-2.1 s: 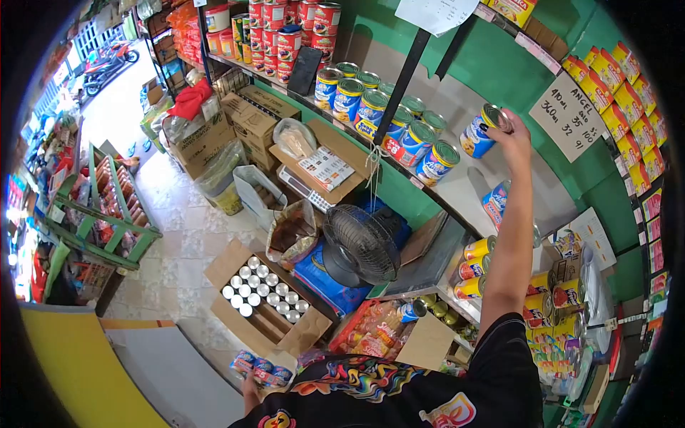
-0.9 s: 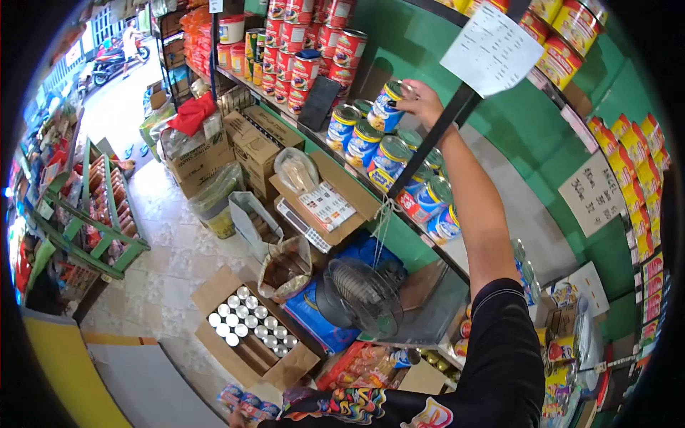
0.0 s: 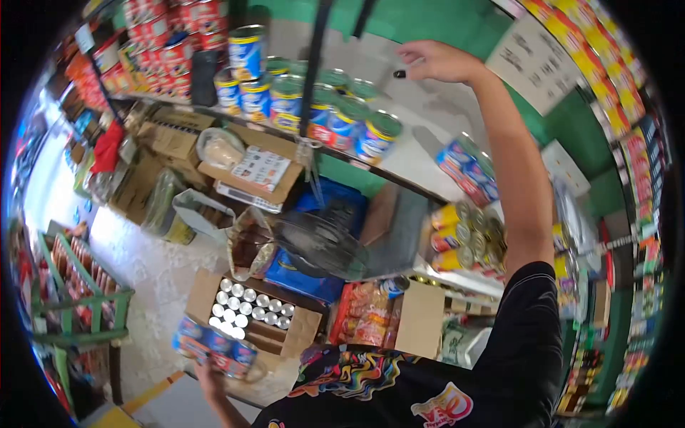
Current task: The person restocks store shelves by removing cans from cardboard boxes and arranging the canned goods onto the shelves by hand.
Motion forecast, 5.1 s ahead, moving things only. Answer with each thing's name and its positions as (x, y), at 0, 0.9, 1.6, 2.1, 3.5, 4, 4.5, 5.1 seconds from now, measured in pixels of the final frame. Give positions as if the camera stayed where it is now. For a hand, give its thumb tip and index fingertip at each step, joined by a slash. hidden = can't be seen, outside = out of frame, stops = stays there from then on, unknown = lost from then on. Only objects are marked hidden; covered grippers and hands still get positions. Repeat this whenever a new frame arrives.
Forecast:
three-pack of blue milk cans: (215, 347) (324, 231) (460, 153) (444, 168) (475, 186) (454, 176) (444, 170) (433, 159)
brown cardboard scrap: (255, 369) (398, 293) (370, 293) (350, 312) (391, 162) (384, 172) (370, 191) (441, 322)
left hand: (208, 359)/(202, 351) (302, 255)/(301, 236) (344, 246)/(339, 224) (373, 249)/(375, 229) (452, 183)/(457, 158) (434, 145)/(433, 132) (418, 159)/(423, 152) (415, 308)/(412, 288)
right hand: (407, 71)/(397, 46) (511, 191)/(510, 172) (472, 170)/(472, 133) (459, 180)/(455, 138) (497, 210)/(497, 196) (501, 195)/(505, 161) (486, 193)/(488, 173) (463, 351)/(452, 287)

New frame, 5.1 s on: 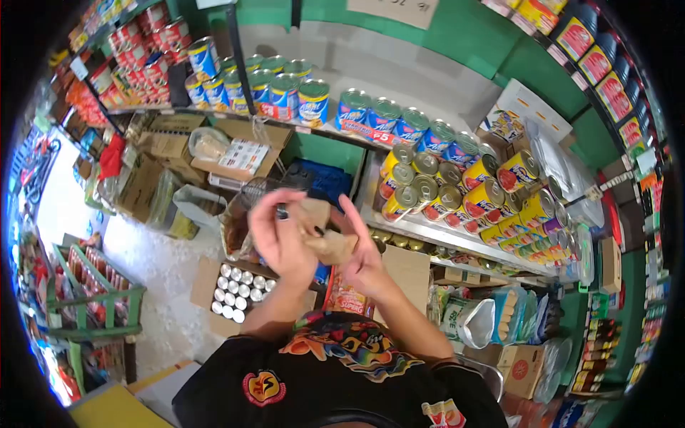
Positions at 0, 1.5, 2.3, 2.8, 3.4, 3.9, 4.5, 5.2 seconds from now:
three-pack of blue milk cans: hidden (227, 311) (227, 311) (227, 311) (227, 311) (227, 311) (226, 311) (220, 323)
left hand: (291, 214)/(282, 193) (235, 374)/(238, 379) (207, 348)/(215, 357) (241, 338)/(252, 340) (242, 318)/(233, 312) (242, 316)/(231, 312) (242, 314)/(231, 312) (230, 330)/(224, 322)
right hand: (350, 264)/(344, 202) (292, 312)/(291, 289) (255, 360)/(253, 346) (250, 340)/(249, 337) (266, 330)/(264, 328) (237, 305)/(232, 300) (237, 306)/(228, 299) (234, 304)/(236, 287)

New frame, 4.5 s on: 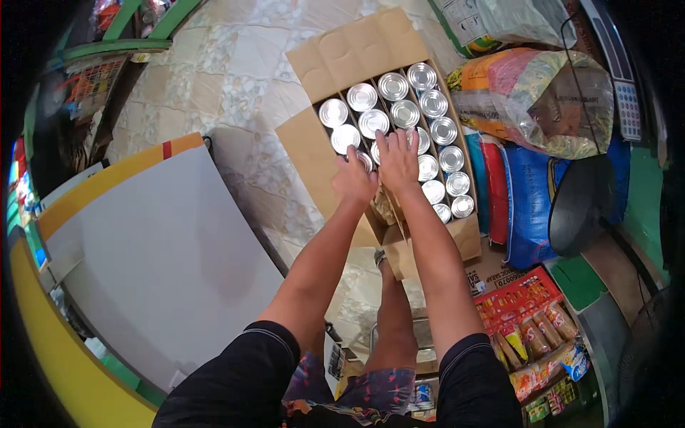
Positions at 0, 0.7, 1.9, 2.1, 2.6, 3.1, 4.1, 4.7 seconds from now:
three-pack of blue milk cans: (374, 124) (437, 207) hidden hidden hidden hidden hidden hidden
three-pack of blue milk cans: (346, 139) (338, 210) (338, 396) (346, 397) (349, 403) (353, 410) (370, 409) hidden
left hand: (373, 176)/(354, 151) (348, 248)/(349, 214) (341, 414)/(335, 393) (344, 411)/(352, 395) (369, 413)/(368, 389) (374, 423)/(370, 396) outside/(370, 408) unknown
right hand: (383, 159)/(381, 132) (451, 251)/(494, 213) unknown

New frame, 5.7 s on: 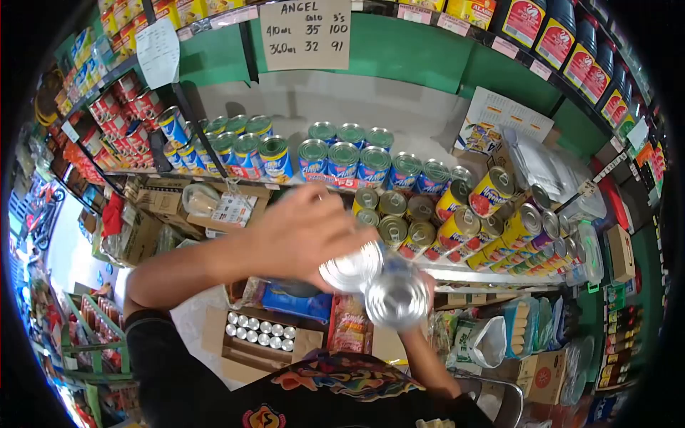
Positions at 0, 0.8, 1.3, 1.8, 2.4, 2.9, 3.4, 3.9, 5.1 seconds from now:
three-pack of blue milk cans: (362, 270) (351, 107) (350, 117) stops
left hand: (343, 284)/(370, 230) (351, 118)/(350, 93) (351, 119)/(353, 103) (368, 120)/(370, 110) (375, 122)/(374, 110) (353, 134)/(346, 108) (351, 133)/(348, 111) (376, 169)/(397, 136) (344, 151)/(360, 123)

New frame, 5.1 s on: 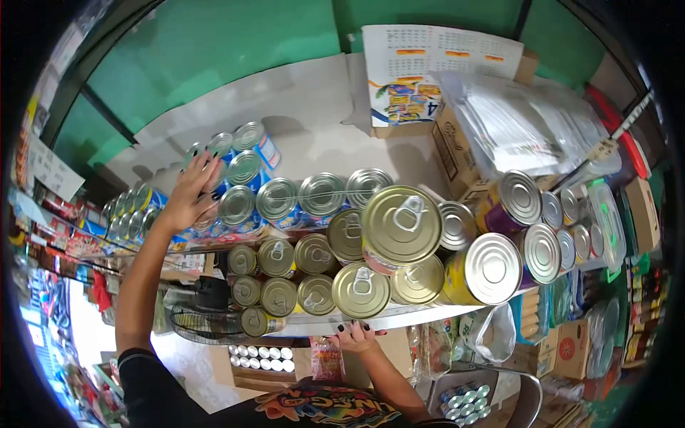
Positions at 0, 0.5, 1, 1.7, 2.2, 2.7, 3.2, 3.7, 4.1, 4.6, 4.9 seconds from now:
right hand: (326, 337)/(333, 322) (330, 336)/(341, 323) (331, 331)/(346, 320) (330, 329)/(346, 317) (330, 329)/(346, 318) (330, 328)/(346, 317) (330, 329)/(347, 317) (329, 330)/(347, 320) (331, 330)/(343, 323) (334, 328)/(344, 322) (339, 326)/(347, 319)

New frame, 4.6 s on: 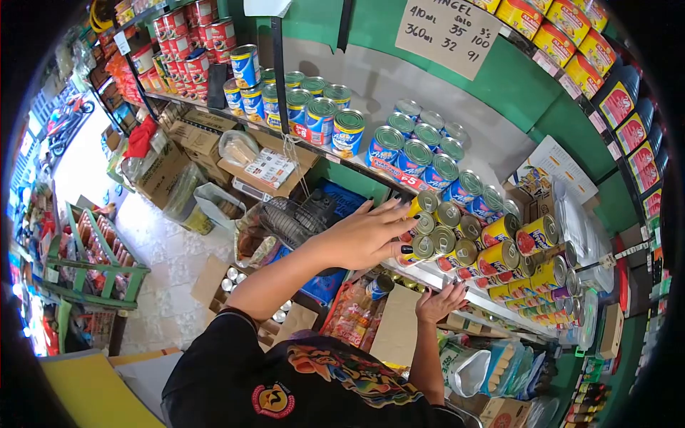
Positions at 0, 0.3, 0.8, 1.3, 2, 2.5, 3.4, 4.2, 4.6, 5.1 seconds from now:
left hand: (400, 251)/(411, 220) (408, 219)/(428, 191) (429, 169)/(440, 138) (413, 136)/(415, 110) (414, 136)/(417, 113) (413, 134)/(416, 113) (420, 138)/(418, 114) (419, 129)/(412, 105) (413, 112)/(402, 109) (417, 114)/(407, 110)

